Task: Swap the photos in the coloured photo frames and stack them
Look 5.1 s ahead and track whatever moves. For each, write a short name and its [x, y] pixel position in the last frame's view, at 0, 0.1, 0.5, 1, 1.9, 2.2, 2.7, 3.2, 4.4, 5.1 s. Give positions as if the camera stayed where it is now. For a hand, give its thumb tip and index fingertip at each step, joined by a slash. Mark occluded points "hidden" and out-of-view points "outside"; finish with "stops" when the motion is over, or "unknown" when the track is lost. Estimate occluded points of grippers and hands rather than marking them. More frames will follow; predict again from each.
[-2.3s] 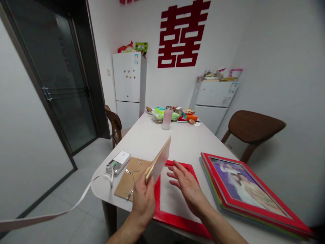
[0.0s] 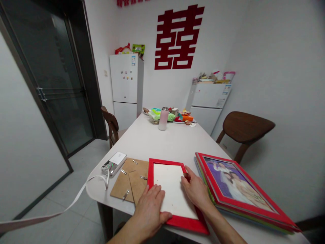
red photo frame: [173, 191] [173, 191] [174, 193] [174, 193] [170, 189] [166, 188] [170, 188] [171, 188] [171, 188] [165, 184]
white backing sheet: [171, 189] [171, 189] [173, 187] [173, 187] [166, 186] [165, 186] [180, 185] [180, 191] hidden hidden
brown backing board with stand: [131, 180] [131, 180] [131, 180] [131, 180] [131, 180] [133, 180] [138, 189] [137, 188] [174, 185] [173, 182]
left hand: [171, 216]/[166, 193] [171, 218]/[167, 193] [171, 219]/[166, 192] [164, 223]/[161, 189] [164, 216]/[164, 192] [137, 219]/[131, 181] [134, 224]/[132, 194] [127, 215]/[125, 192] [163, 200]/[165, 189] [168, 212]/[161, 204]
right hand: [184, 177]/[184, 167] [183, 177]/[183, 166] [184, 169]/[187, 164] [178, 176]/[175, 170] [179, 180]/[179, 171] [172, 189]/[171, 177] [163, 208]/[159, 190] [138, 214]/[138, 189] [191, 216]/[179, 195] unknown

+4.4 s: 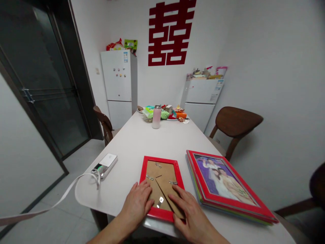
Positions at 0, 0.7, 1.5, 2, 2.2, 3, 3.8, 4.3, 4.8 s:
red photo frame: [161, 184] [156, 183] [152, 183] [159, 184] [160, 184] [163, 185] [163, 186] [157, 177] [173, 168]
brown backing board with stand: [162, 186] [160, 182] [159, 182] [161, 179] [159, 178] [161, 182] [161, 185] [157, 176] hidden
left hand: [152, 201]/[154, 190] [156, 213]/[150, 205] [154, 214]/[149, 203] [156, 215]/[151, 206] [155, 218]/[151, 206] [156, 223]/[151, 206] [155, 223]/[151, 206] [152, 203]/[146, 196] [184, 184]/[163, 157]

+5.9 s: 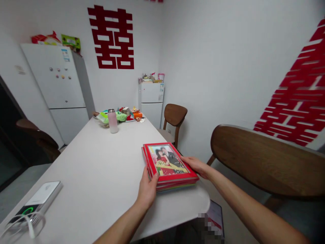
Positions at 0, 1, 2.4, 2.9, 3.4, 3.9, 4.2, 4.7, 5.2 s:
red photo frame: [167, 161] [112, 157] [108, 157] [110, 180] [116, 225] [119, 213] [122, 205] [118, 203] [118, 204]
photo of couple in red dress and suit: [167, 160] [111, 155] [108, 156] [111, 178] hidden hidden hidden hidden hidden
brown backing board with stand: hidden hidden hidden hidden [105, 233] [113, 217] [117, 207] [113, 203] [112, 203]
stack of coloured photo frames: [168, 173] [112, 165] [99, 161] stops
left hand: [158, 173]/[153, 164] [88, 158]/[88, 155] [106, 168]/[109, 168] [103, 183]/[109, 177] outside/[124, 232] outside/[132, 227] [137, 243]/[136, 215] [102, 227]/[99, 199] [101, 225]/[98, 199]
right hand: [178, 156]/[177, 162] [124, 148]/[126, 143] [109, 166]/[112, 163] [114, 177]/[117, 166] [133, 185]/[137, 170] [134, 189]/[133, 177] [134, 185]/[132, 176] [122, 226]/[115, 220] [110, 213]/[107, 211]

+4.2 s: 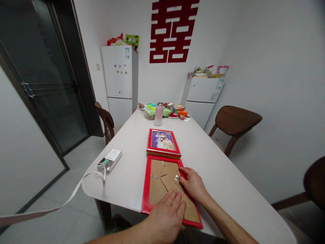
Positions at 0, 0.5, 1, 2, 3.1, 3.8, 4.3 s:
red photo frame: [168, 187] [167, 184] [167, 185] [168, 187] [173, 189] [173, 189] [181, 187]
photo of couple in red dress and suit: hidden hidden hidden hidden hidden [173, 187] [176, 181]
brown backing board with stand: [168, 186] [165, 178] [164, 178] [166, 184] [139, 173] [129, 179] [123, 174]
left hand: [188, 225]/[187, 202] [154, 195]/[151, 173] [153, 193]/[151, 173] [152, 193]/[151, 173] [131, 168]/[132, 170] [118, 172]/[118, 165] [172, 184]/[164, 164]
right hand: [182, 176]/[178, 167] [172, 203]/[165, 195] [161, 188]/[158, 185] [163, 165]/[161, 162] [172, 177]/[171, 169] [188, 179]/[189, 168] [189, 170]/[193, 160]

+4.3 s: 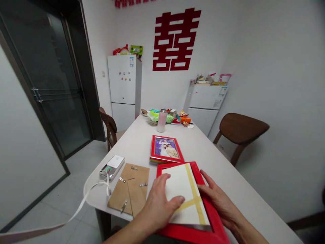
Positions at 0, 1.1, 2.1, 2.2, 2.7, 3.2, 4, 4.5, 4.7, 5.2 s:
photo of couple in red dress and suit: [183, 193] [156, 193] [159, 160] [161, 166] [187, 200] [183, 196] [181, 198] stops
white backing sheet: hidden hidden hidden hidden hidden hidden [128, 217] [128, 217] [128, 217] [145, 185]
brown backing board with stand: [131, 188] [131, 188] [131, 188] [131, 188] [131, 188] [131, 188] [128, 192] [137, 193] [166, 196] [185, 194]
left hand: [178, 196]/[169, 174] [138, 187]/[139, 173] [157, 178]/[161, 163] [153, 173]/[159, 161] [165, 197]/[167, 180] [169, 218]/[171, 197] [120, 223]/[125, 188] [141, 223]/[139, 186] [168, 233]/[162, 193] [158, 217]/[153, 190]
right hand: [196, 182]/[200, 171] [198, 188]/[197, 181] [156, 172]/[154, 158] [160, 173]/[158, 159] [195, 187]/[194, 177] [192, 185]/[188, 178] [141, 212]/[142, 192] [164, 217]/[156, 193] [191, 224]/[181, 200] [209, 220]/[200, 200]

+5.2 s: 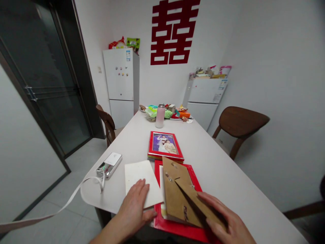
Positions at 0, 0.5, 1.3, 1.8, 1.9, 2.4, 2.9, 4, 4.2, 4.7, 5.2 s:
red photo frame: [180, 198] [180, 198] [180, 198] [180, 198] [180, 198] [180, 198] [179, 193] [177, 191] stops
white backing sheet: [142, 182] [155, 173] [177, 190] hidden hidden hidden hidden hidden hidden hidden hidden
brown backing board with stand: [180, 192] [204, 174] [204, 186] [181, 197] [179, 195] [177, 191] [181, 192] [178, 186] [176, 187] [173, 189] [171, 187]
left hand: [155, 214]/[151, 186] [155, 190]/[161, 181] [197, 228]/[185, 197] [170, 205]/[168, 187] [174, 214]/[170, 192] [180, 223]/[173, 196] [178, 222]/[173, 197] [170, 214]/[171, 198] [169, 214]/[172, 199] [168, 213]/[171, 200] [166, 212]/[170, 202]
right hand: [206, 215]/[197, 195] [237, 204]/[228, 187] [241, 216]/[230, 195] [207, 219]/[194, 199] [203, 218]/[191, 198] [195, 218]/[187, 199] [194, 193]/[189, 185] [181, 212]/[174, 215] [186, 217]/[174, 218] [178, 195]/[171, 188] [164, 188]/[160, 186]

